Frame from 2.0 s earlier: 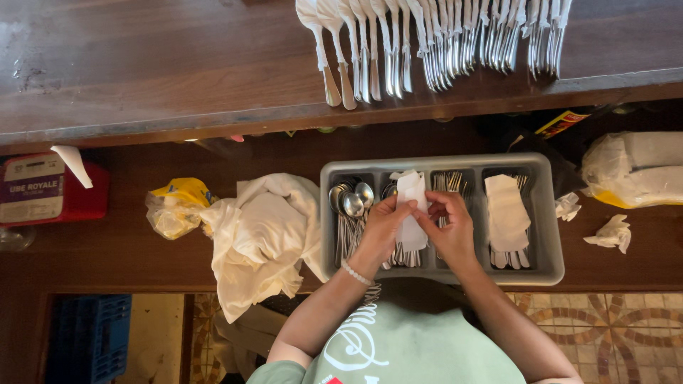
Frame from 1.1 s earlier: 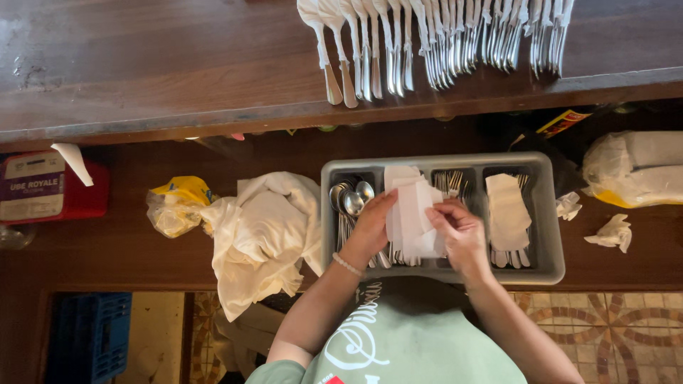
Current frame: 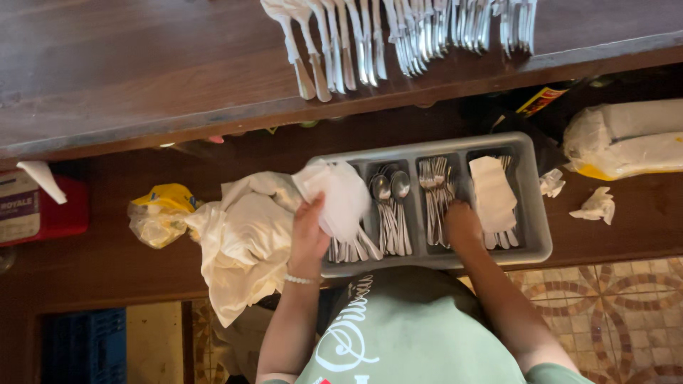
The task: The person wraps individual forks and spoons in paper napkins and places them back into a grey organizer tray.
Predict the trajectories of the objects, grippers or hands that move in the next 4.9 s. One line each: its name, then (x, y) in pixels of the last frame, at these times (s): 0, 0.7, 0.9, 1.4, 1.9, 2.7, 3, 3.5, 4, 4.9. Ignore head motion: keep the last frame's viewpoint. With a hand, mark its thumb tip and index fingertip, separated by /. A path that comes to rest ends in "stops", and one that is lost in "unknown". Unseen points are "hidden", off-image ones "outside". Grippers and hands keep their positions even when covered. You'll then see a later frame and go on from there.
white paper napkin: (336, 196) (288, 206) (293, 208) (292, 215) (287, 210) (347, 201) (349, 198) (352, 186) (344, 193) (362, 186)
metal fork: (449, 203) (398, 209) (363, 213) (348, 208) (360, 191) (459, 172) (428, 180) (389, 203) stops
metal spoon: hidden (355, 204) (355, 204) (355, 205) (360, 188) (458, 169) (426, 177) (387, 201) stops
left hand: (321, 197)/(330, 185) (274, 207)/(278, 198) (277, 212)/(280, 201) (275, 217)/(278, 204) (272, 212)/(276, 201) (333, 200)/(341, 190) (342, 197)/(348, 188) (347, 190)/(355, 181) (329, 182)/(347, 174) (360, 191)/(365, 172)
right hand: (453, 213)/(457, 210) (397, 216)/(402, 208) (364, 222)/(366, 215) (355, 222)/(360, 219) (365, 210)/(367, 202) (463, 186)/(458, 180) (431, 188)/(423, 188) (399, 213)/(392, 213) (396, 211)/(391, 215) (392, 209)/(392, 204)

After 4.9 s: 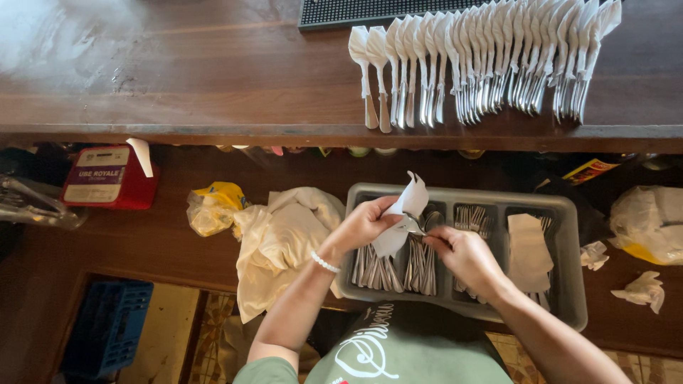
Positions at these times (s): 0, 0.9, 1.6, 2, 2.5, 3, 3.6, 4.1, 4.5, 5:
white paper napkin: (403, 213) (410, 228) (400, 226) (410, 217) (409, 207) (425, 204) (418, 212) (401, 225) (403, 225) (411, 224)
metal fork: (423, 234) (439, 235) (435, 216) (438, 184) (434, 176) (450, 194) (459, 197) (434, 241) (428, 232) (431, 223)
metal spoon: (422, 234) (439, 237) (435, 216) (440, 184) (436, 175) (452, 194) (462, 197) (434, 241) (428, 232) (431, 223)
left hand: (401, 218)/(408, 202) (381, 221)/(392, 203) (386, 219)/(393, 203) (382, 209)/(393, 194) (379, 208)/(385, 195) (393, 218)/(397, 196) (396, 221)/(402, 200) (384, 209)/(393, 190) (393, 208)/(409, 198) (403, 209)/(418, 199)
right hand: (428, 239)/(428, 235) (452, 216)/(448, 210) (457, 220)/(444, 205) (446, 203)/(498, 168) (439, 206)/(441, 195) (399, 236)/(389, 230) (426, 223)/(418, 206) (435, 252)/(434, 254) (428, 241)/(428, 230) (413, 223)/(409, 221)

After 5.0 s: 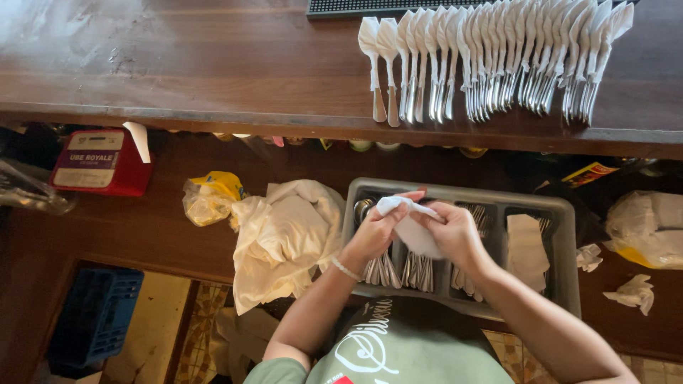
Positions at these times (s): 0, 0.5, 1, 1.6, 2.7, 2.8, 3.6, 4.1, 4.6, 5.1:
white paper napkin: (412, 221) (390, 200) (395, 205) (399, 190) (399, 200) (402, 206) (399, 206) (387, 200) (389, 207) (384, 202)
metal fork: (432, 220) (463, 229) (440, 220) (415, 242) (398, 245) (396, 245) (400, 255) (393, 243) (405, 262) (398, 247)
metal spoon: (432, 220) (465, 230) (440, 220) (416, 244) (398, 245) (396, 245) (400, 255) (393, 243) (405, 262) (398, 247)
left hand: (405, 205)/(420, 195) (399, 195)/(417, 184) (397, 196)/(410, 192) (400, 194)/(409, 187) (379, 213)/(399, 232) (384, 216)/(400, 234) (385, 232)/(398, 251) (402, 207)/(394, 233) (403, 228)/(417, 247) (405, 211)/(411, 226)
right hand: (414, 219)/(409, 217) (414, 236)/(405, 209) (406, 219)/(408, 202) (425, 205)/(414, 204) (393, 266)/(394, 251) (394, 271)/(395, 261) (389, 273)/(388, 263) (397, 266)/(397, 253) (413, 293)/(406, 297) (398, 270)/(396, 265)

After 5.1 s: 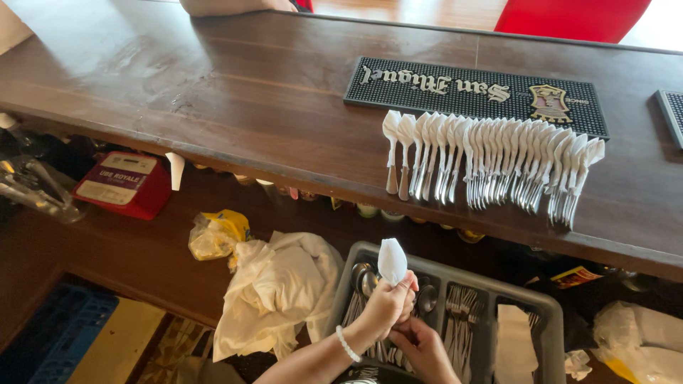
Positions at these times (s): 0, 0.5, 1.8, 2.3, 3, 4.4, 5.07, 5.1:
white paper napkin: (392, 262) (403, 266) (409, 266) (419, 270) (426, 281) (605, 159) stops
metal fork: (397, 309) (398, 324) (406, 312) (408, 312) (406, 320) (586, 199) stops
metal spoon: (397, 309) (398, 324) (406, 312) (408, 312) (406, 320) (586, 199) stops
left hand: (409, 275)/(413, 289) (417, 291)/(425, 310) (412, 303)/(416, 300) (415, 311)/(415, 305) (414, 319)/(418, 306) (394, 329)/(396, 312) (424, 346)/(432, 333) (423, 345)/(431, 333)
right hand: (393, 335)/(392, 331) (403, 362)/(399, 370) (401, 328)/(404, 322) (398, 329)/(400, 314) (395, 348)/(404, 318) (608, 183)/(616, 175) (518, 345)/(523, 340) (517, 345)/(522, 341)

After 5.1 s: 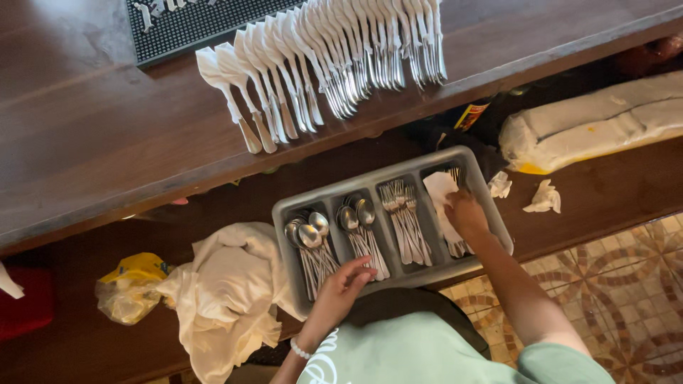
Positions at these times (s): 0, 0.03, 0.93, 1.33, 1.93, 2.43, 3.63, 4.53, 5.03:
white paper napkin: (442, 198) (441, 198) (394, 206) (373, 212) (366, 219) (375, 228) (357, 218) (365, 224) (365, 223)
left hand: (367, 275)/(370, 257) (366, 276)/(369, 258) (393, 227)/(385, 213) (367, 219)/(368, 216) (363, 222)/(368, 217) (362, 224)/(367, 220) (355, 223)/(351, 214) (358, 221)/(363, 217) (344, 216)/(355, 208)
right hand: (446, 205)/(448, 198) (446, 205)/(448, 199) (402, 218)/(403, 212) (384, 223)/(385, 214) (376, 230)/(376, 213) (383, 224)/(380, 218) (366, 226)/(364, 204) (380, 214)/(377, 208) (380, 216)/(382, 213)

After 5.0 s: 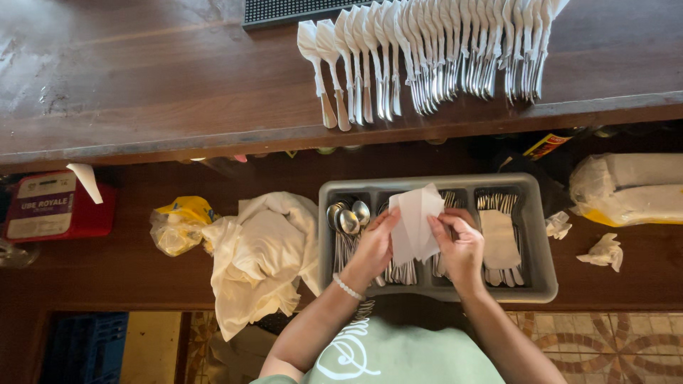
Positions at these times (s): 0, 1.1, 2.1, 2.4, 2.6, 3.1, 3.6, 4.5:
white paper napkin: (416, 224) (412, 234) (392, 237) (389, 228) (400, 232) (400, 230) (399, 229) (375, 230)
white paper napkin: (499, 239) (499, 239) (492, 229) (497, 234) (500, 227) (421, 248) (418, 248) (395, 246)
left hand: (395, 212)/(408, 208) (388, 217)/(396, 210) (381, 223)/(388, 217) (381, 220)/(388, 215) (390, 221)/(397, 217) (393, 217)/(405, 218) (398, 220)/(408, 215) (371, 225)/(378, 216)
right hand: (432, 221)/(434, 219) (446, 225)/(442, 228) (494, 231)/(497, 234) (511, 232)/(512, 229) (521, 231)/(503, 218) (431, 244)/(431, 242) (423, 248)/(423, 245) (428, 251)/(430, 244)

